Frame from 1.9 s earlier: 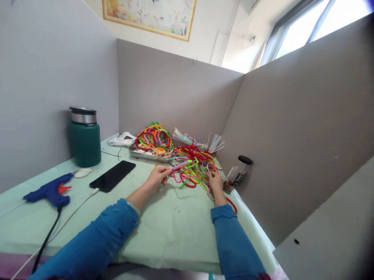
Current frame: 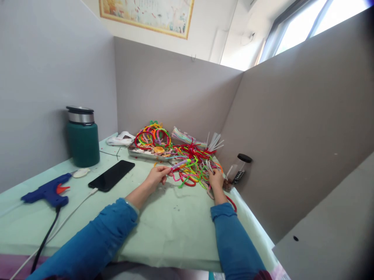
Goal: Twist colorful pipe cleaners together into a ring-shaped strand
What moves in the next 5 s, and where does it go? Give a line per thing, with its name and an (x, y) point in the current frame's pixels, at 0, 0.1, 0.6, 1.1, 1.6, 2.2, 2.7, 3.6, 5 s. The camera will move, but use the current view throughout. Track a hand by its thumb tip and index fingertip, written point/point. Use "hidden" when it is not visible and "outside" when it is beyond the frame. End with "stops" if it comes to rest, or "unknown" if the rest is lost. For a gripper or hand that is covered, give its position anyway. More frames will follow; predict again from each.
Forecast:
right hand: (209, 170)/(210, 172) (210, 170)/(211, 171) (209, 170)/(210, 171) (211, 170)/(210, 171) (212, 171)/(211, 170) (205, 175)/(207, 172) (206, 172)/(208, 172) (205, 173)/(209, 171) (175, 166)/(176, 173)

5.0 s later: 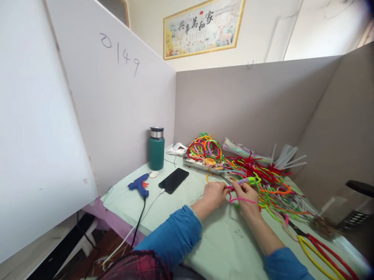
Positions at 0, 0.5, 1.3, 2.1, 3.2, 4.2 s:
right hand: (234, 182)/(235, 190) (231, 184)/(229, 187) (229, 193)/(227, 193) (230, 191)/(229, 193) (229, 190)/(231, 194) (231, 188)/(232, 191)

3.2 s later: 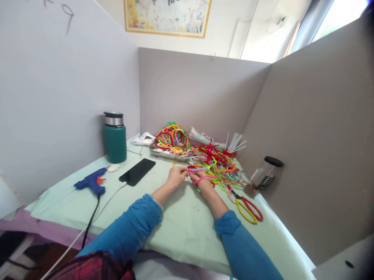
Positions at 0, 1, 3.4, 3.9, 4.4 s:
purple, pink and green pipe cleaner strand: (196, 170) (197, 169) (191, 180) stops
white charging cable: (92, 221) (92, 221) (125, 186) (121, 193) (118, 201)
left hand: (188, 172)/(190, 172) (189, 171)/(190, 173) (117, 187)/(119, 190) (116, 190)/(118, 192) (115, 200)/(111, 206)
right hand: (190, 174)/(191, 177) (191, 172)/(193, 174) (129, 186)/(134, 181) (125, 189)/(121, 183) (135, 185)/(128, 177)

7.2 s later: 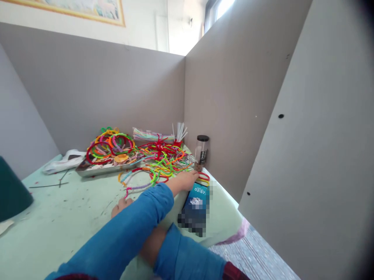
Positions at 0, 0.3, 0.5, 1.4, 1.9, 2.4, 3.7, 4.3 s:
purple, pink and green pipe cleaner strand: (137, 187) (137, 187) (137, 187) (137, 187) (137, 187) (137, 187) (124, 192) (121, 189)
black smartphone: (196, 207) (196, 207) (195, 201) (209, 194) (209, 198) stops
scissors with red and yellow handles: (201, 178) (197, 177) (195, 180) (184, 178) (104, 139) (128, 149) (151, 162) (151, 162)
left hand: (192, 185)/(200, 175) (188, 184)/(192, 178) (187, 185)/(191, 180) (177, 177)/(179, 174) (114, 146)/(117, 143) (119, 148)/(122, 148) (129, 187)/(131, 189) (129, 185)/(130, 188)

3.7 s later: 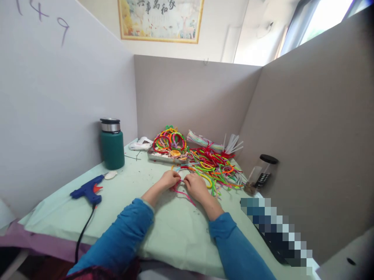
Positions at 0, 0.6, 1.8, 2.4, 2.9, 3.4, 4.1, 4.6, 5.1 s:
purple, pink and green pipe cleaner strand: (182, 182) (181, 179) (182, 175) stops
left hand: (180, 179)/(181, 182) (181, 178)/(180, 180) (180, 177)/(181, 177) (180, 177)/(181, 176) (180, 175)/(180, 175) (181, 176)/(180, 174) (183, 173)/(182, 174) (183, 174)/(182, 178) (184, 175)/(183, 177)
right hand: (185, 180)/(185, 182) (184, 179)/(183, 179) (186, 176)/(182, 175) (185, 177)/(181, 175) (185, 176)/(181, 174) (185, 175)/(181, 174) (186, 175)/(182, 173) (185, 176)/(184, 176) (184, 176)/(184, 178)

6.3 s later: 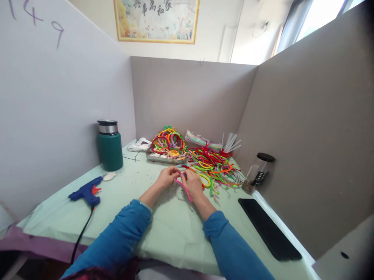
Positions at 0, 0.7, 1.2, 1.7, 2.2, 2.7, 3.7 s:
left hand: (180, 174)/(180, 173) (180, 173)/(180, 173) (181, 174)/(180, 173) (182, 176)/(180, 175) (181, 177)/(179, 177) (177, 175)/(174, 178) (176, 166)/(177, 174)

